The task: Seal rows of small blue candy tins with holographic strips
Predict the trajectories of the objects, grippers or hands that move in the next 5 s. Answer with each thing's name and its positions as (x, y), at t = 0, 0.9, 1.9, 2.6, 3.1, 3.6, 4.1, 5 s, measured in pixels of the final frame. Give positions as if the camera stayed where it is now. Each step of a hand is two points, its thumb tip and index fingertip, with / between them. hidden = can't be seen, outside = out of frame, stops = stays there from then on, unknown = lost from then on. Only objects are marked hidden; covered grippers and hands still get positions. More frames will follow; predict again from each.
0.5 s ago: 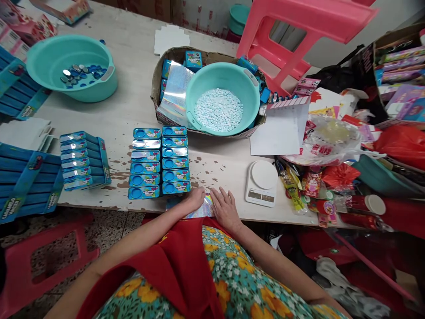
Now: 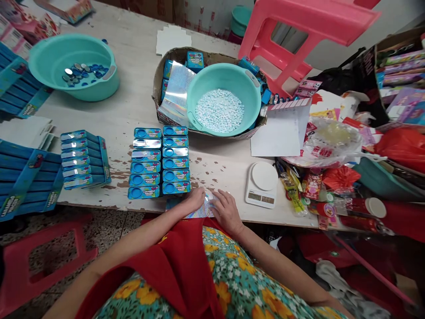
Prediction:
holographic strip: hidden (226, 182) (126, 129) (133, 132) (138, 132) (146, 132) stops
holographic sticker sheet: (204, 207) (171, 203) (171, 203) (171, 203) (171, 203) (186, 207) (198, 209) (213, 207)
left hand: (204, 193)/(204, 196) (224, 192)/(225, 196) (108, 128)/(107, 136) (122, 131)/(123, 136) (129, 133)/(130, 130) (120, 141)/(129, 141) (182, 208)/(190, 201) (217, 187)/(215, 190)
right hand: (212, 206)/(210, 202) (230, 180)/(233, 181) (137, 118)/(143, 117) (138, 128)/(141, 134) (148, 131)/(149, 132) (142, 145)/(145, 134) (205, 206)/(208, 199) (224, 199)/(220, 188)

